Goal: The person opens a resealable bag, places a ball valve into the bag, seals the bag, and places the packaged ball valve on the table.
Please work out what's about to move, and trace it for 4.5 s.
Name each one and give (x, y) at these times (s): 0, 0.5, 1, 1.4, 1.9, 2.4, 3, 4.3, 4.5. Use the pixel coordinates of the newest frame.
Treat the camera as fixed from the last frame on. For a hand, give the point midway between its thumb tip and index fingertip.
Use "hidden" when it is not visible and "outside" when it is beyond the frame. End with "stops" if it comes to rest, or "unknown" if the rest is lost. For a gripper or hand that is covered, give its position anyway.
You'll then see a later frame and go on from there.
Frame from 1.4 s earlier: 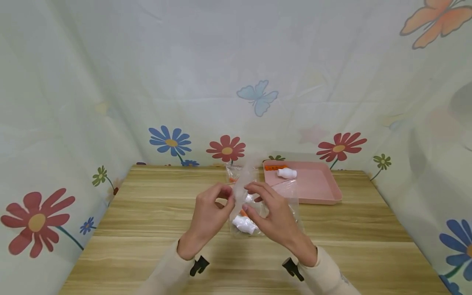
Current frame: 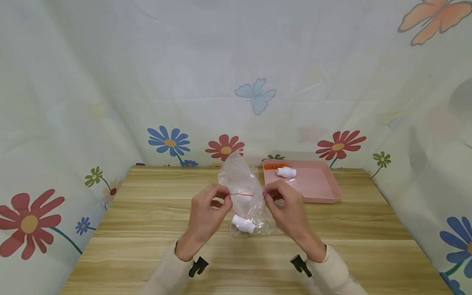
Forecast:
clear resealable bag with red zip strip: (240, 182) (245, 182) (244, 203) (239, 207) (232, 208) (230, 209) (229, 211) stops
white ball valve with orange handle: (285, 171) (285, 171) (285, 171) (285, 171) (285, 171) (285, 171) (275, 168) hidden hidden
left hand: (235, 195) (230, 194) (235, 196) (230, 197) (226, 196) (223, 196) stops
right hand: (266, 192) (274, 191) (263, 200) (269, 193) (276, 167) (270, 159) (271, 166) (273, 172) (276, 170)

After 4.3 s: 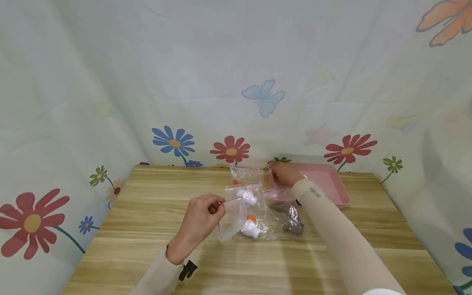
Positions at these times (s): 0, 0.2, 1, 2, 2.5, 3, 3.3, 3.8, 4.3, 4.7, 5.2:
clear resealable bag with red zip strip: (232, 218) (233, 218) (235, 218) (237, 217) (239, 215) (243, 212) (245, 212) (246, 212) (246, 213) (244, 215) (239, 219)
white ball valve with orange handle: hidden hidden (300, 174) (301, 172) (294, 180) (273, 195) (262, 203) (249, 209) (247, 216) (248, 218) (239, 225)
left hand: (228, 203) (228, 203) (231, 203) (232, 202) (234, 201) (238, 198) (239, 198) (239, 196) (241, 194) (242, 193) (233, 188)
right hand: (279, 175) (282, 173) (301, 163) (306, 155) (302, 160) (283, 171) (271, 181) (257, 189) (249, 198) (246, 201) (251, 196)

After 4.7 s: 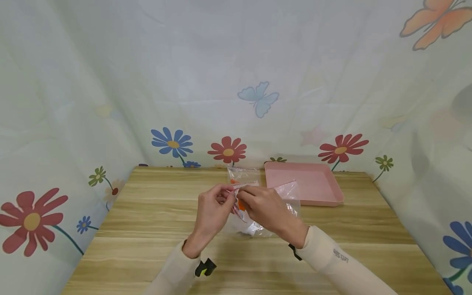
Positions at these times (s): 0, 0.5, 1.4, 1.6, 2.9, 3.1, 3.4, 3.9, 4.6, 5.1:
clear resealable bag with red zip strip: (240, 211) (236, 215) (238, 210) (240, 209) (248, 210) (248, 210) (249, 212) (250, 213) (251, 214) (246, 214)
white ball valve with orange handle: (244, 212) (235, 218) (232, 218) (237, 219) (249, 224) (248, 225) (248, 228) (249, 227) (253, 226) (242, 226)
left hand: (238, 191) (230, 186) (226, 186) (225, 187) (253, 193) (254, 194) (252, 195) (249, 197) (245, 203) (240, 200)
right hand: (243, 198) (247, 192) (252, 197) (254, 191) (256, 191) (256, 193) (258, 192) (259, 193) stops

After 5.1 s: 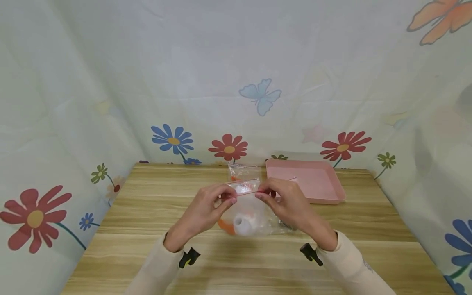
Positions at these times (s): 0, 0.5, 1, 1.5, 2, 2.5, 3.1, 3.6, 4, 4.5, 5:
white ball valve with orange handle: (242, 225) (247, 227) (246, 228) (242, 233) (245, 232) (249, 229) (248, 231) (251, 230) (254, 229) (255, 227) (258, 226)
left hand: (240, 199) (240, 203) (241, 202) (247, 201) (249, 203) (244, 206) (244, 206) (240, 206) (238, 205) (233, 208) (229, 213)

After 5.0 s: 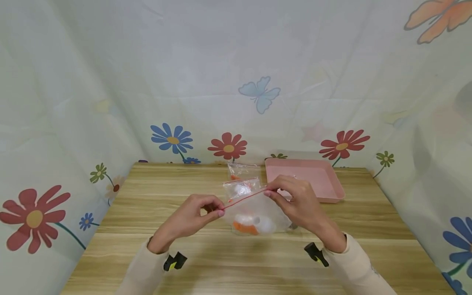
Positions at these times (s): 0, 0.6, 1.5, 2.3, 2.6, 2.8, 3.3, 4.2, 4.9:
white ball valve with orange handle: (258, 224) (258, 225) (255, 225) (252, 227) (252, 228) (250, 227) (250, 231) (250, 230) (257, 227)
left hand: (229, 211) (232, 210) (236, 205) (240, 205) (240, 204) (241, 203) (244, 203) (241, 205) (231, 208)
right hand: (267, 193) (267, 194) (264, 195) (261, 196) (260, 196) (259, 197) (256, 199) (259, 197) (266, 193)

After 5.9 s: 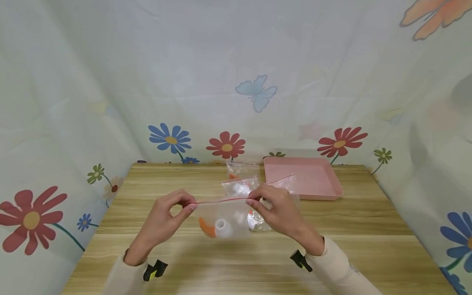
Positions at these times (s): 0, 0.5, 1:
clear resealable bag with red zip strip: (223, 220) (209, 223) hidden
white ball valve with orange handle: (221, 229) (205, 234) hidden
left hand: (201, 204) (191, 202) unknown
right hand: (250, 202) (235, 203) unknown

